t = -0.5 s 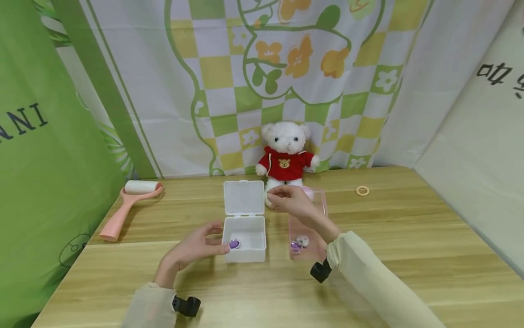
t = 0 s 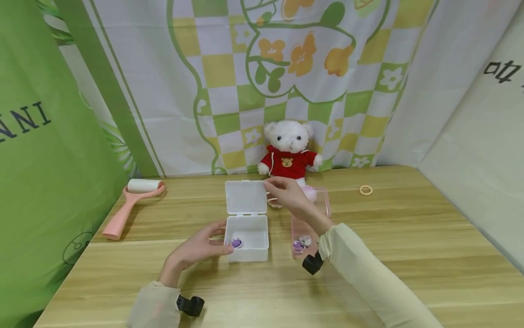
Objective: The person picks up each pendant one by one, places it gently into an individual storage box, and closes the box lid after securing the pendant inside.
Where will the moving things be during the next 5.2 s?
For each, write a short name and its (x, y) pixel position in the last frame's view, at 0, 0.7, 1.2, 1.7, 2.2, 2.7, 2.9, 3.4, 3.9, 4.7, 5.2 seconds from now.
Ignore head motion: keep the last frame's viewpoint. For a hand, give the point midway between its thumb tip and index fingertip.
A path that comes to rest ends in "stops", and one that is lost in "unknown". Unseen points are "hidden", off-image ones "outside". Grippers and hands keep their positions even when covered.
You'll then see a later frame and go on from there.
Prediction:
left hand: (236, 233) (236, 233) (228, 227) (234, 234) (234, 223) (293, 218) (304, 221) (304, 230) (304, 231) (303, 233) (297, 224)
right hand: (267, 184) (268, 216) (267, 235) (265, 236) (270, 231) (328, 204) (336, 203) (332, 194) (330, 187) (337, 215) (334, 231)

